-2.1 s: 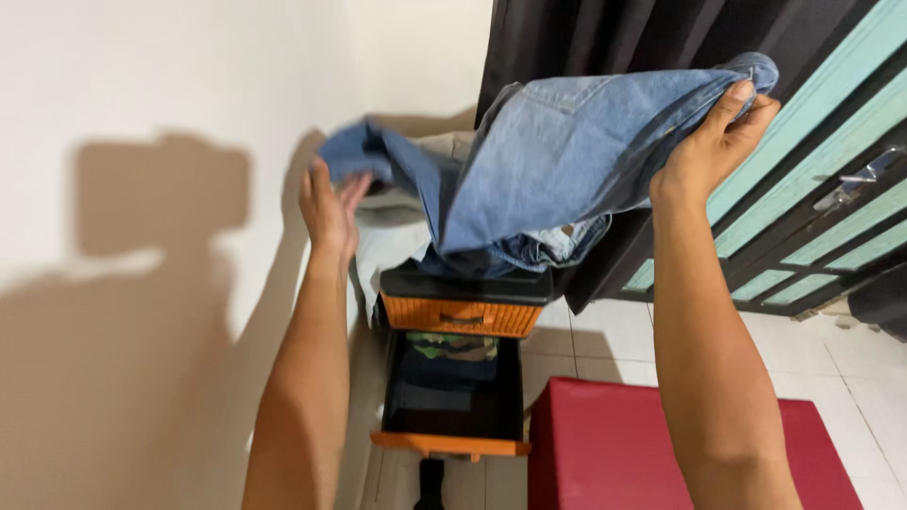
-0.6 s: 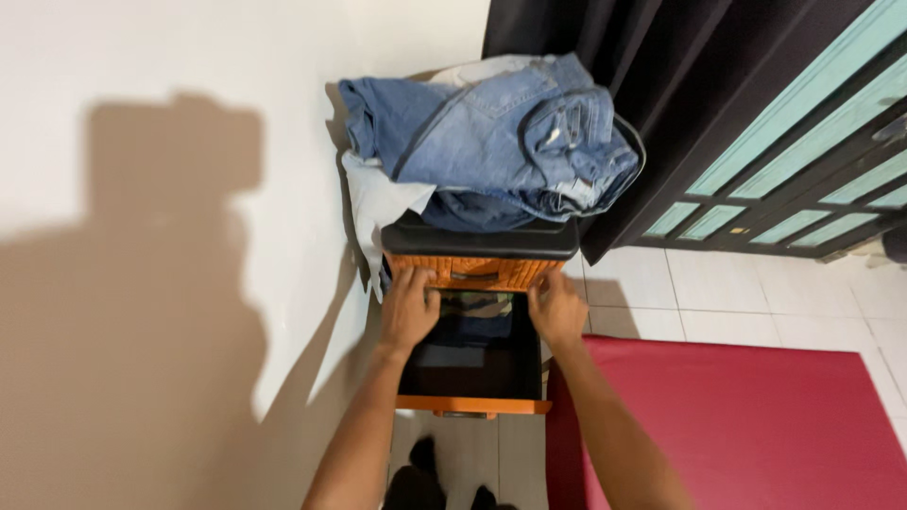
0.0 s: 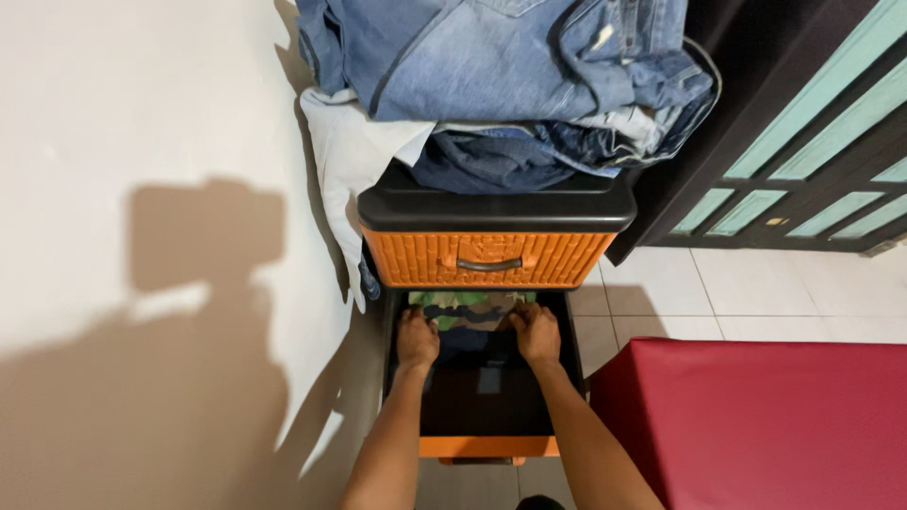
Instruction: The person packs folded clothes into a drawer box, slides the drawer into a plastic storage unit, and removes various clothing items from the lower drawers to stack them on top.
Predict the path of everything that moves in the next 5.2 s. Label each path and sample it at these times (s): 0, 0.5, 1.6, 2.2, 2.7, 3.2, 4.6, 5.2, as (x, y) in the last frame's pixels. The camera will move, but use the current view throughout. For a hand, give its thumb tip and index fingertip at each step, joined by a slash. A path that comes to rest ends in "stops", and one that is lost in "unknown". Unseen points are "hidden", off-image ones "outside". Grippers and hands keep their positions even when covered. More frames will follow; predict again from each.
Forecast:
camouflage shorts: (472, 310) (479, 312) (660, 222) (632, 341) (617, 208) outside (500, 96) (500, 96)
left hand: (431, 319)/(422, 306) (427, 334)/(425, 330) (645, 116)/(610, 93) (592, 222)/(572, 179) (390, 142)/(409, 57) outside (446, 340)/(442, 338) (459, 344)/(423, 317)
right hand: (511, 314)/(520, 307) (510, 335)/(513, 339) (664, 209)/(678, 73) (682, 228)/(692, 198) (827, 173)/(813, 130) outside (547, 337)/(545, 327) (489, 358)/(504, 340)

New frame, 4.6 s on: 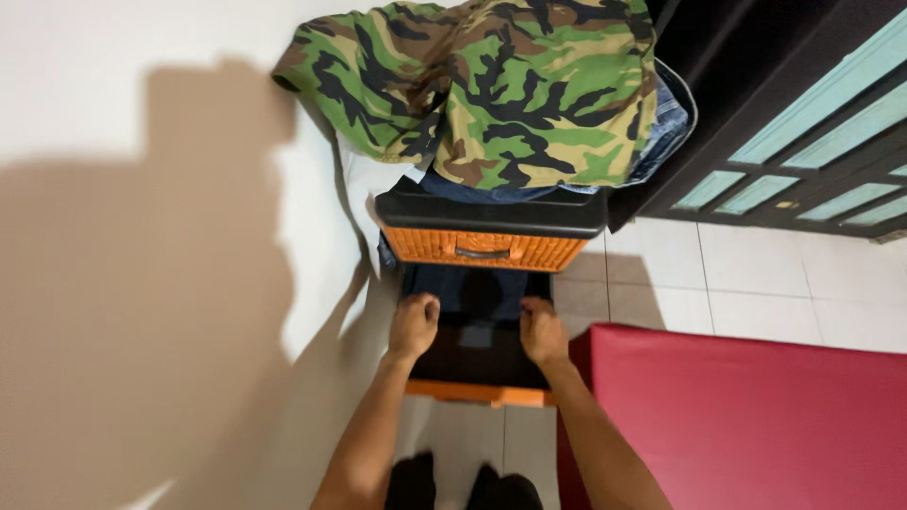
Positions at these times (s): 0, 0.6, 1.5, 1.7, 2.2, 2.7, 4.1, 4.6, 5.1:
dark navy trousers: (475, 293) (471, 294) (529, 327) (579, 288) (689, 212) outside (491, 45) stops
medium blue jeans: hidden hidden hidden hidden hidden (487, 317) (487, 317) (466, 287) (469, 289)
left hand: (436, 303)/(434, 300) (455, 304)/(425, 277) (446, 285)/(455, 232) (432, 310)/(479, 302) (588, 353)/(556, 286) (475, 173)/(443, 139) (423, 239)/(422, 223) (441, 311)/(442, 284) (442, 312)/(445, 288)
right hand: (526, 308)/(526, 299) (478, 320)/(493, 305) (668, 203)/(647, 202) (798, 90)/(730, 105) outside unknown

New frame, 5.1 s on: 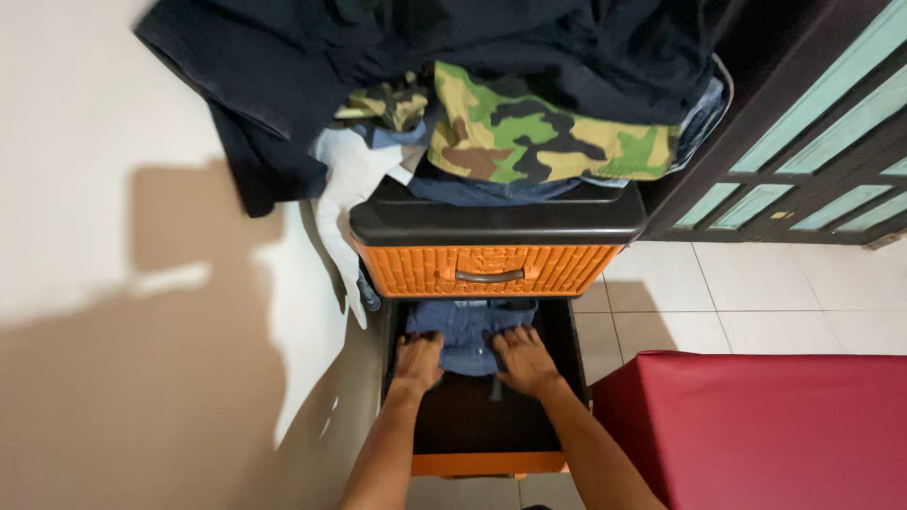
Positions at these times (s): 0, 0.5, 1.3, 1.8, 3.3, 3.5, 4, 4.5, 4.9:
medium blue jeans: (469, 337) (516, 385) (895, 293) outside (475, 34) stops
black trousers with logo: hidden hidden hidden (478, 354) (478, 354) (478, 354) (478, 354) (472, 346) (513, 398)
left hand: (435, 367)/(436, 338) (454, 352)/(467, 334) (767, 152)/outside (468, 34)/outside (441, 292)/(450, 264) (449, 383)/(453, 365) (432, 362)/(433, 316) (429, 349)/(436, 342) (444, 380)/(460, 360)
right hand: (499, 374)/(497, 338) (544, 373)/(551, 344) (858, 82)/(830, 38) outside (615, 265)/(632, 257) (565, 364)/(568, 352) (503, 357)/(499, 316) (497, 388)/(501, 355) (540, 396)/(546, 368)

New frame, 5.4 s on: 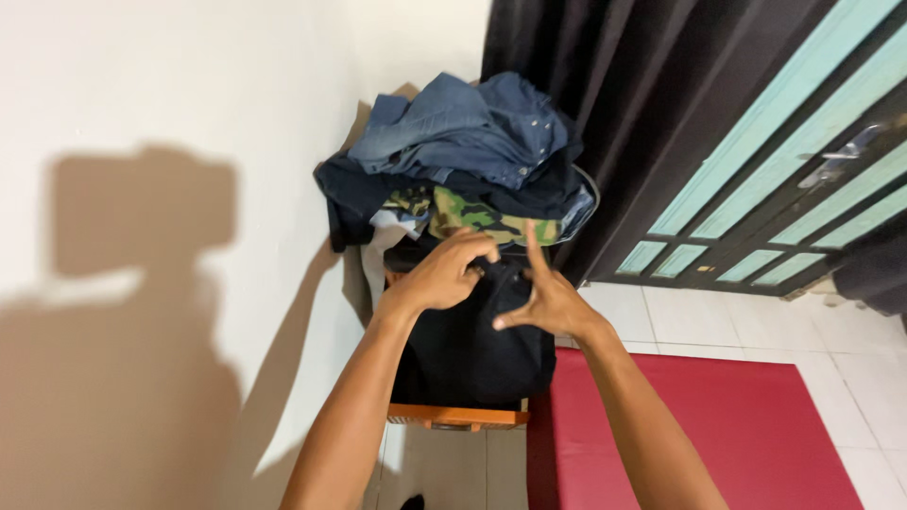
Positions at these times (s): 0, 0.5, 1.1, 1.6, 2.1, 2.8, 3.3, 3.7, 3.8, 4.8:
black trousers with logo: (475, 337) (542, 281) (568, 113) (472, 135) (466, 148) (317, 179) stops
dark grey jeans: hidden hidden (442, 334) (442, 334) (442, 334) (442, 334) (442, 334) (440, 330) (442, 334) (522, 313)
left hand: (469, 277)/(490, 263) (509, 318)/(478, 215) (455, 169)/(452, 156) (403, 144)/(422, 115) (405, 182)/(420, 149) (423, 313)/(429, 308) (420, 348)/(432, 322) (425, 348)/(429, 349) (424, 352)/(426, 353) (523, 244)/(529, 202)
right hand: (494, 321)/(522, 225) (547, 226)/(554, 197) outside (538, 167)/(537, 128) (530, 192)/(540, 144) (494, 323)/(494, 321) (478, 352)/(476, 321) (466, 368)/(472, 351) (464, 374)/(474, 357) (530, 257)/(547, 206)

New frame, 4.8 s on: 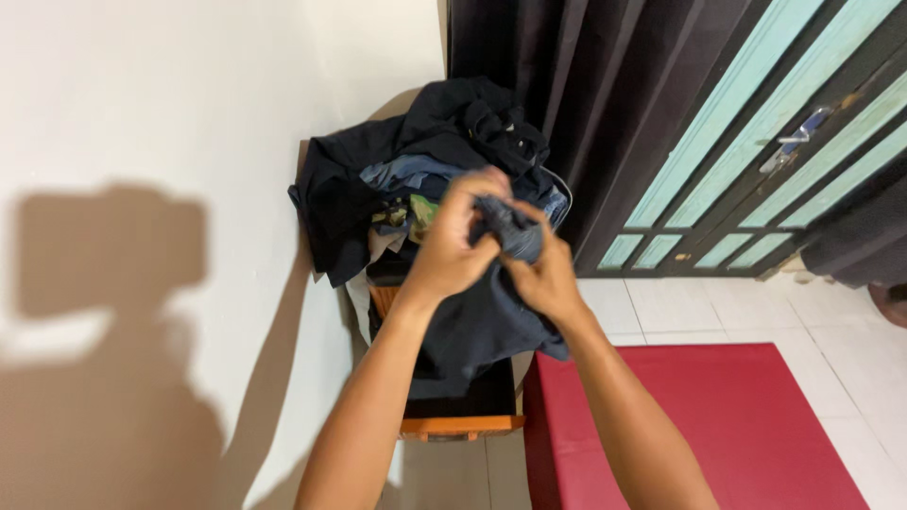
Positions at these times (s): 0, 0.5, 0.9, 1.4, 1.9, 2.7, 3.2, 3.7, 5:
dark grey jeans: (485, 305) (551, 228) (512, 76) (417, 117) (420, 162) (401, 149) stops
plain black trousers: hidden hidden (426, 353) (426, 353) (426, 353) (426, 353) (431, 355) (430, 358) (501, 241)
left hand: (488, 245)/(490, 205) (504, 342)/(488, 306) (471, 211)/(460, 193) (374, 160)/(369, 127) (379, 196)/(374, 169) (408, 323)/(415, 319) (410, 363)/(407, 361) (417, 368)/(414, 366) (475, 251)/(436, 190)
right hand: (498, 257)/(510, 208) (588, 137)/(588, 127) outside (492, 146)/(501, 110) (489, 194)/(503, 155) (488, 335)/(482, 327) (462, 374)/(470, 362) (461, 376)/(462, 375) (534, 180)/(535, 170)

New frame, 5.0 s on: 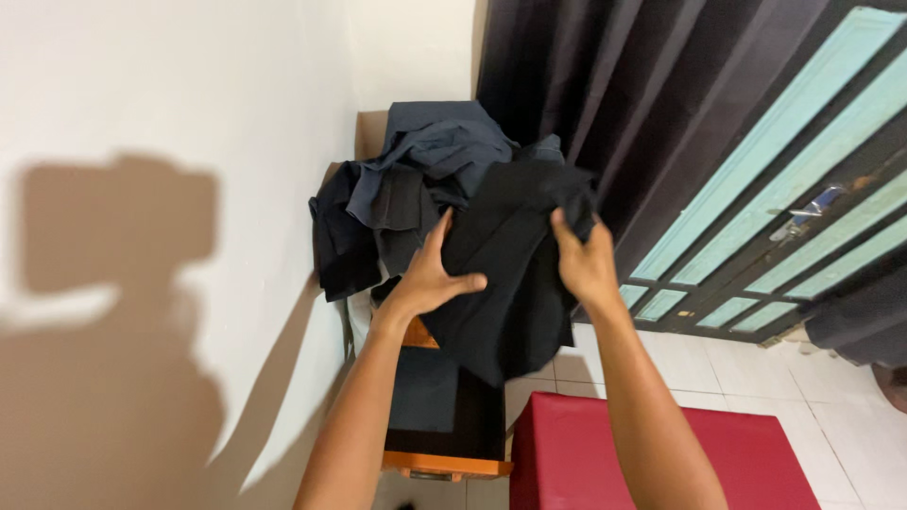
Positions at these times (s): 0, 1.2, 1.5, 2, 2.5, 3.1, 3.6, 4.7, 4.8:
plain black trousers: (510, 269) (464, 135) (463, 129) (463, 129) hidden hidden hidden hidden hidden
black plastic drawer with orange front: (446, 411) (446, 411) (446, 411) (446, 411) (430, 404) (435, 397) (434, 371) (433, 355) (432, 352)
left hand: (483, 278)/(449, 211) (384, 174)/(375, 139) (392, 179)/(373, 139) (407, 281)/(412, 250) (388, 459)/(400, 427) (392, 442)/(398, 423) (390, 384)/(393, 370) (378, 350)/(358, 335) (376, 344)/(355, 332)
right hand: (551, 212)/(552, 202) (507, 154)/(524, 165) (521, 151)/(534, 162) (504, 271)/(522, 261) (447, 467)/(452, 427) (463, 441)/(456, 422) (457, 380)/(468, 370) (455, 358)/(460, 354) (456, 354)/(461, 350)

